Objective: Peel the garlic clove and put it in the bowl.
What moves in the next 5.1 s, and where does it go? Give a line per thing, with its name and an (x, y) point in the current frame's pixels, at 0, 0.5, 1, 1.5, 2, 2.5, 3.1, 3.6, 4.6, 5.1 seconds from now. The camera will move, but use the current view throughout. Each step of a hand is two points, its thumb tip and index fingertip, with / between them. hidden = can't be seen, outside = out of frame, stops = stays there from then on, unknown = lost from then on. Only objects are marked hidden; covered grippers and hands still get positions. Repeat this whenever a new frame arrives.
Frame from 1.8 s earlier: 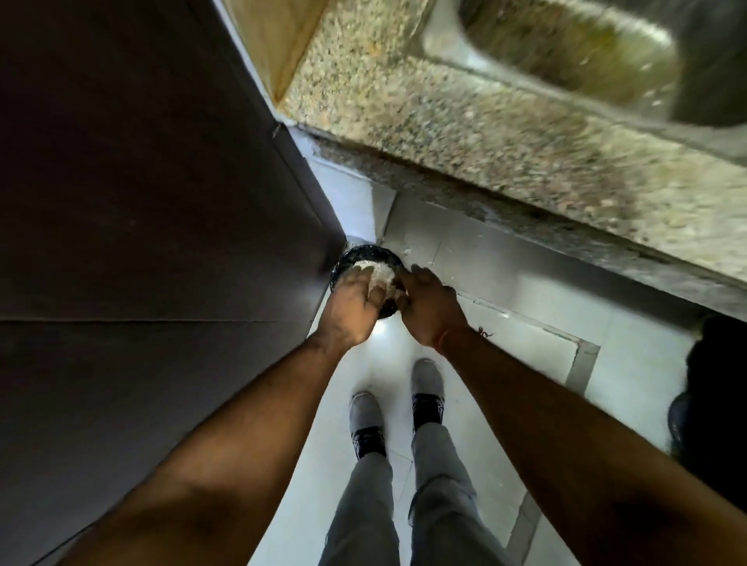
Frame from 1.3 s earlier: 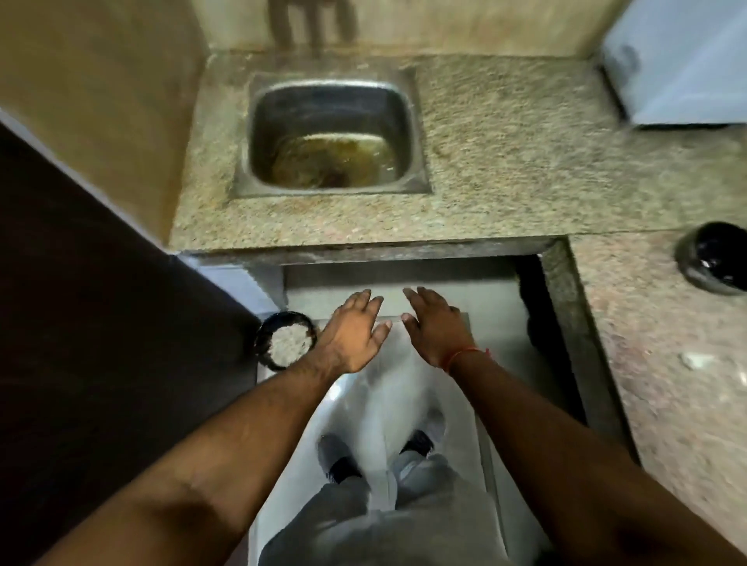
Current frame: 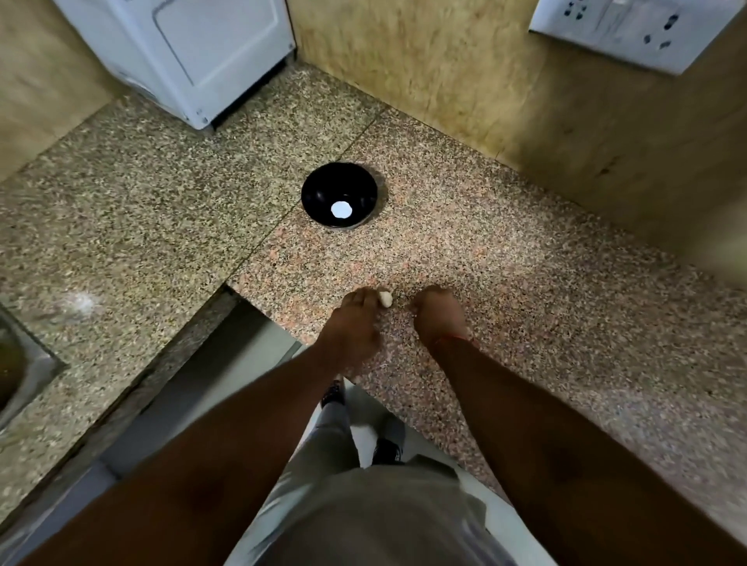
small white garlic bulb: (385, 299) (385, 299) (385, 299) (380, 298) (377, 290) (375, 282) (370, 279) (359, 278) (359, 278) (356, 286)
small garlic clove: hidden (366, 207) (347, 195) stops
left hand: (374, 337)/(371, 295) (345, 298)/(345, 260) (338, 288)/(344, 262) (371, 304)/(375, 302) (363, 294)/(364, 288) (362, 286)/(365, 280) (364, 278)/(364, 281) (355, 272)/(359, 277) (356, 271)/(359, 273) (355, 274)/(356, 285)
right hand: (423, 307)/(417, 308) (366, 210)/(357, 212) (374, 241)/(367, 235) (378, 308)/(380, 303) (379, 306)/(374, 287) (377, 290)/(375, 277) (371, 287)/(370, 272) (369, 277)/(367, 273) (368, 279)/(370, 280) (365, 283)/(367, 285)

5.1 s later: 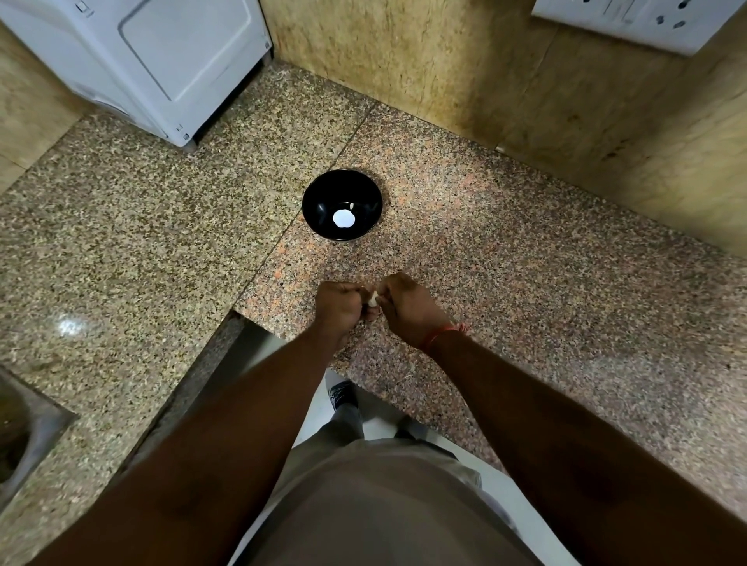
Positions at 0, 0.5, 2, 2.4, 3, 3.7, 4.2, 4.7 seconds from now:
small white garlic bulb: (373, 300) (372, 301) (380, 291) (364, 287) stops
small garlic clove: hidden hidden (379, 271) (379, 271) (382, 271) (391, 328) (389, 340) (387, 340)
left hand: (370, 288)/(374, 300) (368, 291)/(371, 303) (376, 290)/(376, 289) (364, 281)/(364, 287) (361, 305)/(367, 293) (384, 339)/(390, 333) (381, 346)/(389, 345) (377, 345)/(383, 350)
right hand: (383, 297)/(385, 299) (385, 299)/(382, 299) (415, 304)/(409, 303) (389, 279)/(376, 268) (395, 287)/(384, 270) (395, 333)/(392, 331) (399, 338)/(391, 339) (398, 341)/(383, 334)

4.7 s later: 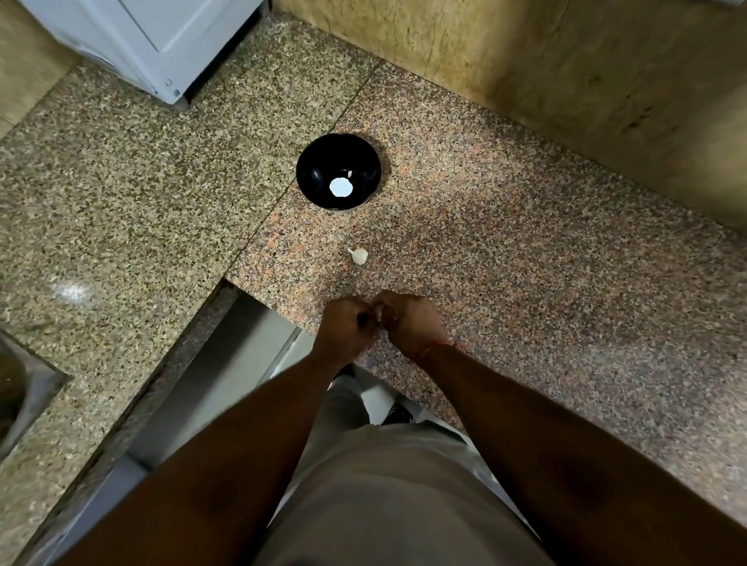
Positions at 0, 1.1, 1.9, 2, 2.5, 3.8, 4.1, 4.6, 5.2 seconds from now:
right hand: (391, 316)/(376, 309) (385, 312)/(378, 314) (389, 328)/(385, 318) (389, 328)/(387, 319) (390, 327)/(389, 322) (390, 317)/(388, 311) (390, 321)/(390, 313) stops

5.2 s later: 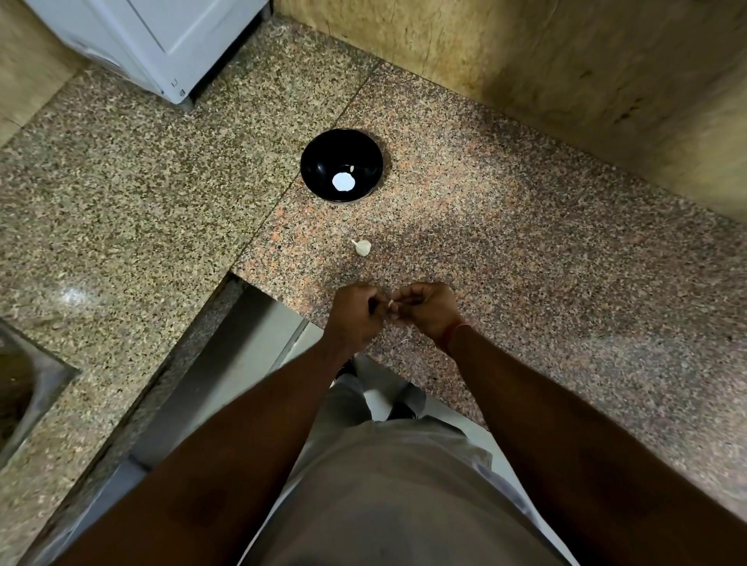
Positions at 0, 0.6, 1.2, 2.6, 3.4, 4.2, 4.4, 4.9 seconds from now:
right hand: (394, 311)/(395, 305) (397, 312)/(396, 306) (399, 312)/(398, 307) (399, 302)/(393, 296) (402, 298)/(400, 294) stops

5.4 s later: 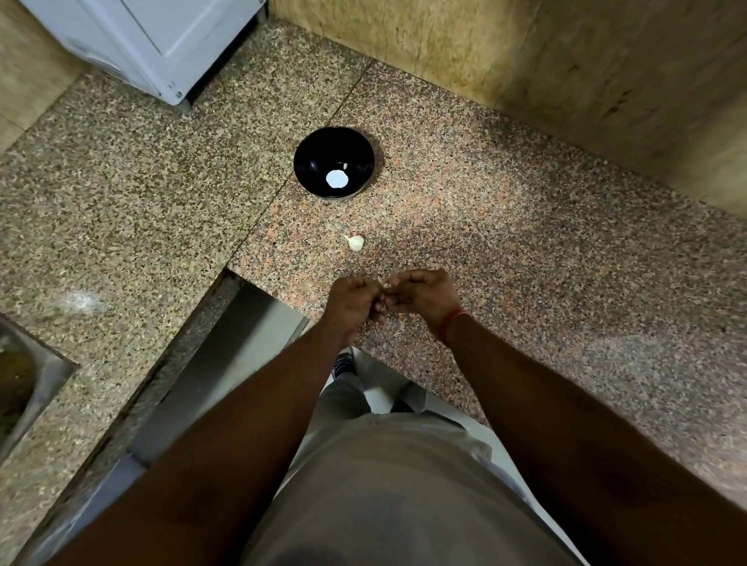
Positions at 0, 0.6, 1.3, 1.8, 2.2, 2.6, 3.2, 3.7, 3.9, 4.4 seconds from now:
small garlic clove: (385, 287) (401, 288) (416, 283) (404, 270) stops
bits of garlic skin: hidden (382, 289) (377, 296) (375, 296) (353, 303) (348, 309) (360, 324) (339, 359) (308, 388) (159, 541)
left hand: (379, 292)/(383, 303) (373, 287)/(372, 302) (366, 301)/(371, 303) (365, 300)/(368, 302) (349, 307)/(348, 309) (344, 318)/(343, 314) (354, 336)/(358, 330) (334, 372)/(337, 366) (300, 402)/(302, 396) (158, 550)/(156, 543)
right hand: (393, 288)/(391, 287) (409, 296)/(404, 287) (423, 291)/(421, 275) (424, 285)/(421, 274) (396, 307)/(384, 303) (385, 316)/(384, 320) (416, 322)/(410, 331) (378, 355)/(374, 357) (322, 387)/(321, 378) (167, 529)/(166, 521)

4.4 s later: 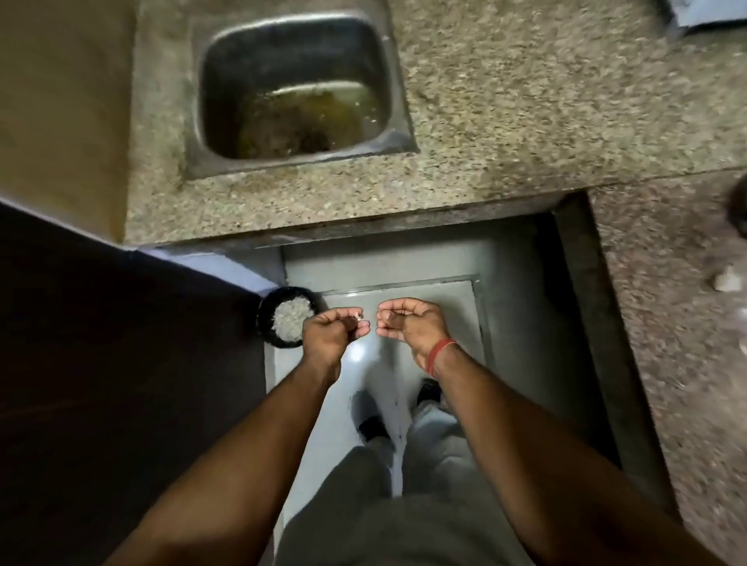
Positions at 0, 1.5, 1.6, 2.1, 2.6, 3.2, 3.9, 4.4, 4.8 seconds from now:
small white garlic bulb: (728, 281) (728, 281) (728, 281) (728, 281) (728, 281) (728, 281) (728, 281) (737, 284) (728, 300)
left hand: (355, 323)/(358, 318) (245, 312)/(263, 308) (244, 307)/(261, 305) (353, 274)/(350, 267) (627, 328)/(622, 296) (733, 350)/(723, 330) (724, 284)/(722, 268) outside/(740, 287) (727, 292)/(722, 299)
right hand: (382, 319)/(382, 312) (275, 323)/(273, 315) (283, 314)/(285, 303) (366, 290)/(372, 266) (648, 334)/(665, 309) outside outside outside (743, 306)/outside

